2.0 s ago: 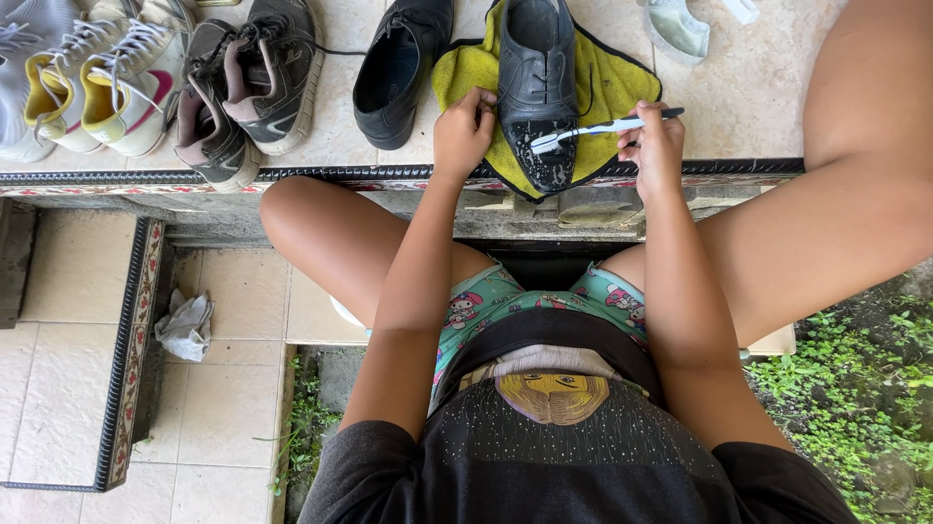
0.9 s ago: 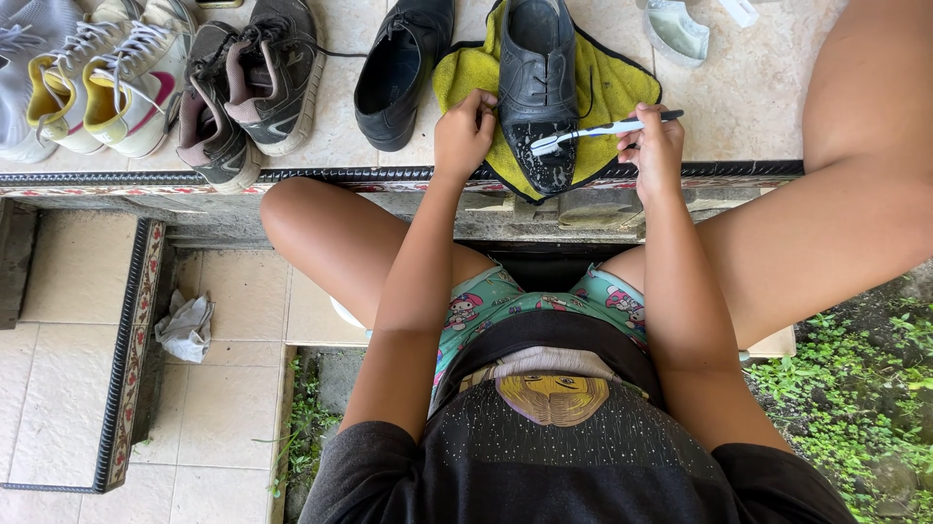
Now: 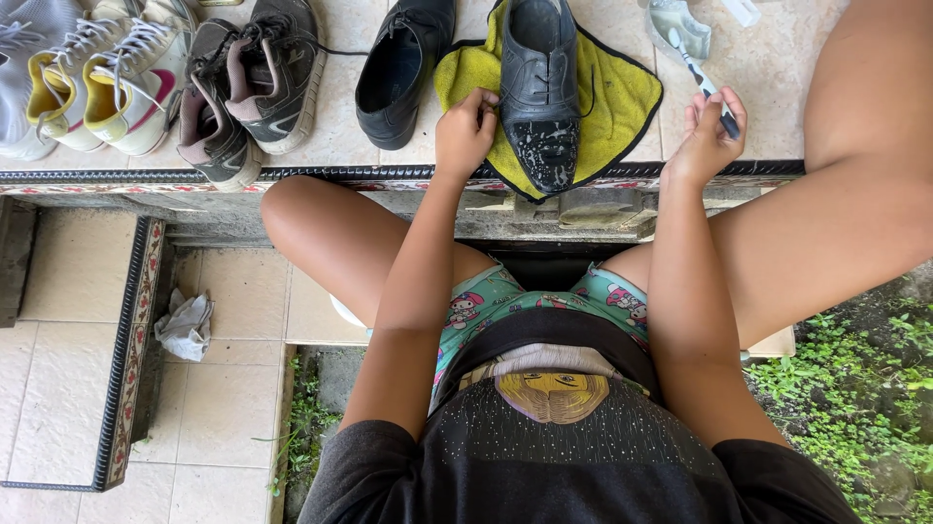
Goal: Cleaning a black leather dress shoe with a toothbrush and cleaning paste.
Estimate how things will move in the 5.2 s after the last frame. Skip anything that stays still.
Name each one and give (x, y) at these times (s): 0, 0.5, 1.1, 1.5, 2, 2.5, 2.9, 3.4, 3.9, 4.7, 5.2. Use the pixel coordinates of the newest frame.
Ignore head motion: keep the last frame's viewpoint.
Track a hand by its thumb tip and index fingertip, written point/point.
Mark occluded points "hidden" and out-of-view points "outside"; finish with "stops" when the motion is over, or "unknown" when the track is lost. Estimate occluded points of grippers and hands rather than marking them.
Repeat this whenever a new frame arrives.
white and dark blue toothbrush: (704, 84) (707, 81) (638, 104) (606, 117) (598, 122) (588, 130) (581, 130) (575, 127) (572, 145) (607, 154) (611, 154)
right hand: (718, 95)/(725, 87) (725, 93)/(724, 87) (683, 88)/(666, 93) (637, 104)/(629, 105) (629, 109)/(620, 111) (609, 117)/(606, 113) (604, 119)/(599, 115) (596, 123)/(591, 119) (580, 137)/(579, 135) (628, 132)/(621, 137) (635, 122)/(633, 125)

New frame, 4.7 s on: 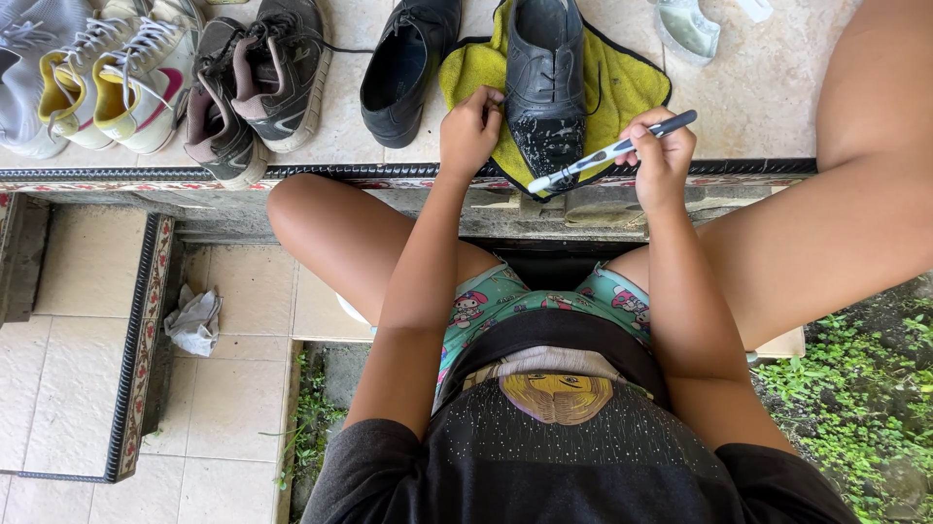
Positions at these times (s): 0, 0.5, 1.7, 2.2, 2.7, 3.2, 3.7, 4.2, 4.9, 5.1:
right hand: (634, 129)/(626, 135) (642, 119)/(639, 122) (620, 130)/(620, 137) (617, 132)/(622, 144) (622, 122)/(629, 138) (614, 131)/(621, 143) (615, 132)/(618, 143) (615, 132)/(621, 144) (624, 126)/(630, 139) (604, 143)/(609, 151)

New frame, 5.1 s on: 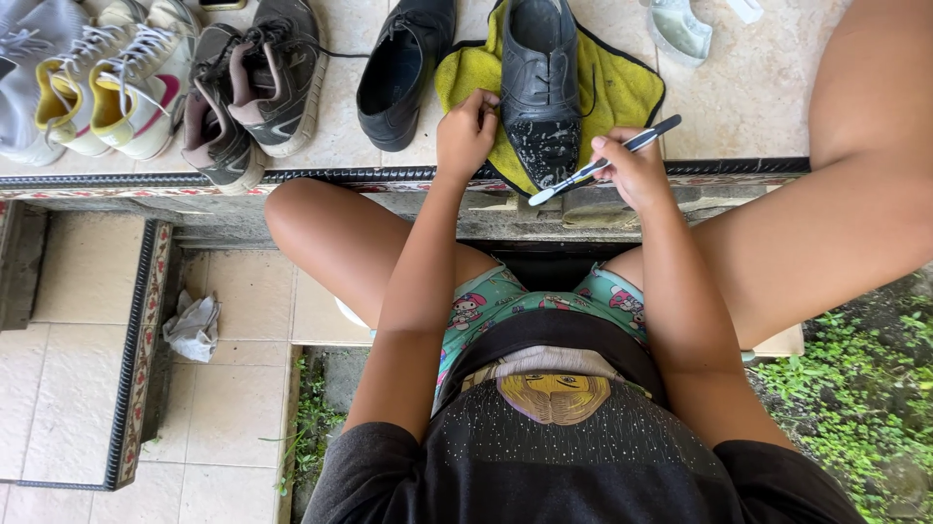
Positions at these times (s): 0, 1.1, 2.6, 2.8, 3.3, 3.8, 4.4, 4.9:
white and dark blue toothbrush: (605, 162) (619, 148) (616, 147) (629, 143) (622, 152) (630, 145) (626, 149) (618, 153)
right hand: (597, 141)/(602, 149) (614, 127)/(617, 140) (614, 125)/(621, 134) (623, 122)/(631, 130) (620, 130)/(623, 139) (627, 124)/(635, 130) (621, 128)/(627, 138) (611, 131)/(614, 145)

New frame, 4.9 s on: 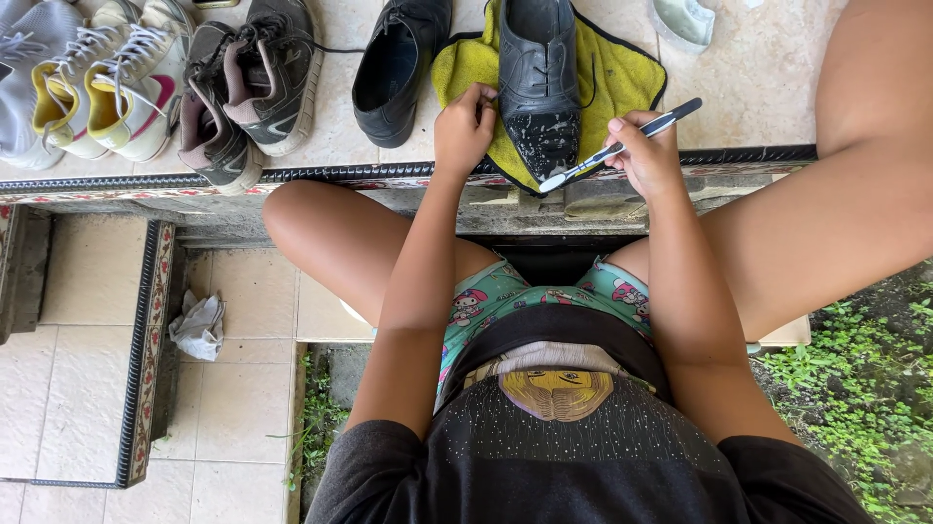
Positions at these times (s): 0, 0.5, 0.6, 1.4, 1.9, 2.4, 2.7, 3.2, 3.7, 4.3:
white and dark blue toothbrush: (620, 146) (627, 143) (633, 138) (636, 132) (668, 101) (711, 60) (707, 60) (700, 60) (671, 99) (661, 118)
right hand: (612, 123)/(615, 137) (617, 118)/(623, 133) (624, 112)/(631, 130) (627, 105)/(637, 122) (698, 70)/(680, 88) (728, 57)/(732, 53) (719, 59)/(726, 60) (715, 62)/(719, 64) (695, 84)/(701, 91) (676, 86)/(682, 103)

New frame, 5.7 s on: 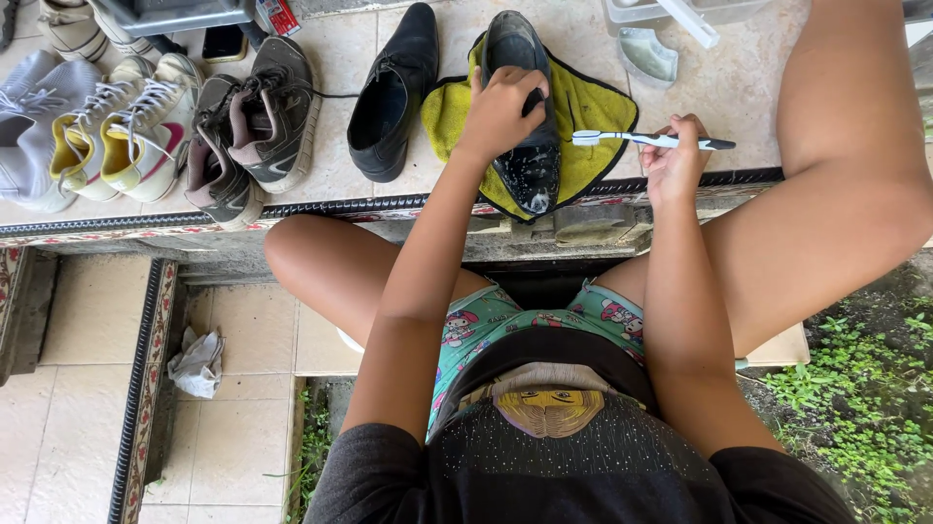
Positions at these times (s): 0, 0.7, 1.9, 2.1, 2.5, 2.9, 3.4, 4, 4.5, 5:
white and dark blue toothbrush: (653, 140) (597, 149) (592, 137) (593, 138) (600, 148) (607, 147) (601, 156) (588, 179) (635, 141) (624, 134)
black leather dress shoe: (522, 116) (496, 109) (506, 120) (505, 120) (507, 122) (507, 124) (508, 120) (514, 119) (527, 122) (530, 123)
left hand: (536, 108)/(540, 96) (434, 64)/(455, 88) (452, 82)/(468, 106) (451, 82)/(467, 106) (451, 82)/(469, 105) (451, 86)/(467, 107) (451, 83)/(467, 109) (459, 81)/(472, 113) (477, 77)/(486, 116) (487, 78)/(492, 118)
right hand: (678, 120)/(678, 132) (632, 125)/(620, 140) (615, 128)/(610, 134) (616, 131)/(616, 136) (621, 130)/(619, 140) (630, 123)/(630, 135) (621, 133)/(621, 143) (608, 154)/(615, 165) (650, 133)/(655, 144) (665, 122)/(654, 130)

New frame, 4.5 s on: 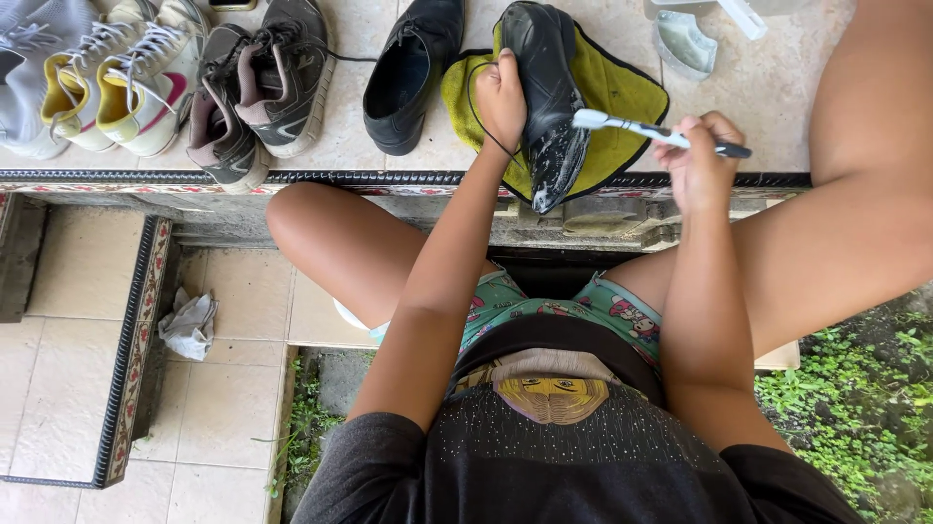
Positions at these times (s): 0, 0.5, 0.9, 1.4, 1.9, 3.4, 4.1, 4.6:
white and dark blue toothbrush: (662, 134) (651, 126) (715, 92) (736, 86) (632, 122) (636, 128) (667, 104) (632, 133)
black leather dress shoe: (551, 105) (555, 106) (554, 108) (554, 110) (550, 109) (549, 110) (533, 96) (531, 106)
left hand: (505, 52)/(509, 94) (515, 53)/(515, 97) (510, 57)/(513, 99) (511, 58)/(513, 100) (506, 55)/(511, 99) (507, 57)/(513, 101) (566, 33)/(546, 63) (510, 78)/(522, 84)
right hand: (678, 127)/(683, 139) (695, 117)/(683, 124) (726, 109)/(729, 100) (749, 105)/(752, 102) (655, 127)/(665, 133) (653, 131)/(669, 135) (691, 119)/(695, 120) (657, 124)/(679, 119)

